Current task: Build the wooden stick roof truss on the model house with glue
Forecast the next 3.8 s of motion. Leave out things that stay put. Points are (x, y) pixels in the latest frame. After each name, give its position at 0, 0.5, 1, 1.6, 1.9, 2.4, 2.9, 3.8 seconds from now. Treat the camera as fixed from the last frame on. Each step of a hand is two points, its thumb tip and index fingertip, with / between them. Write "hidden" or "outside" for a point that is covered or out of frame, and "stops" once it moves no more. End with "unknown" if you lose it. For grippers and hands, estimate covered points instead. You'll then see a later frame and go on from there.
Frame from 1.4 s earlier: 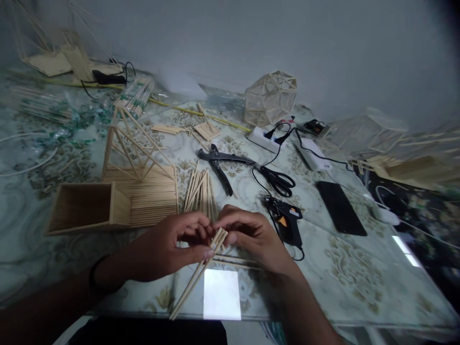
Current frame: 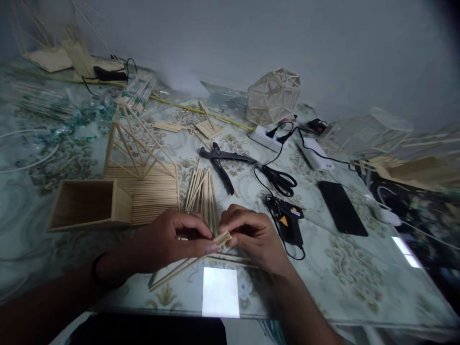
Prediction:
small bundle of wooden sticks: (190, 261) (193, 264) (190, 263) (191, 267) (190, 270) (187, 276) (176, 277) (177, 281)
left hand: (218, 249)/(215, 252) (218, 248)/(211, 252) (217, 239)/(211, 243) (217, 243)/(210, 248) (218, 248)/(212, 257) (218, 254)/(210, 263) (216, 254)/(204, 259) (217, 256)/(203, 260)
right hand: (224, 244)/(218, 233) (222, 240)/(223, 223) (217, 235)/(222, 228) (219, 236)/(222, 227) (219, 249)/(210, 230) (219, 261)/(212, 240) (222, 262)/(213, 233) (216, 253)/(213, 240)

